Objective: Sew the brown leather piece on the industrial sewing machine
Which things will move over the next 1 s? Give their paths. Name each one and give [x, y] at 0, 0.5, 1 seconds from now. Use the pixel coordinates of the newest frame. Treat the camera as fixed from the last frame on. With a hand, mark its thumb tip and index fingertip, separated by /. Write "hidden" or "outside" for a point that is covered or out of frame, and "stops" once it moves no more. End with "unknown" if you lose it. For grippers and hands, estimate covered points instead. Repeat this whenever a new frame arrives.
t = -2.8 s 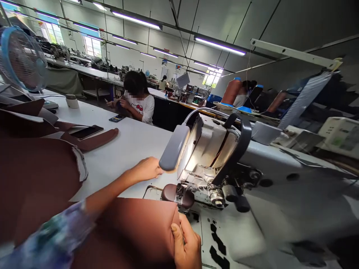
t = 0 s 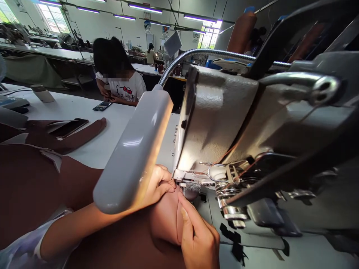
brown leather piece: [137, 228] [134, 223] [130, 219]

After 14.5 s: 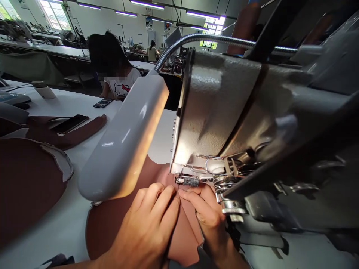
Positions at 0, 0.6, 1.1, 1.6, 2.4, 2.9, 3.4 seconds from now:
brown leather piece: [151, 209] [156, 196] [164, 184] [167, 172] [163, 149] [157, 147] hidden
left hand: [158, 241]/[179, 203] [160, 213]/[180, 200] [163, 206]/[175, 206] [157, 196]/[176, 199] [165, 179]/[173, 190] [164, 171]/[175, 182] outside

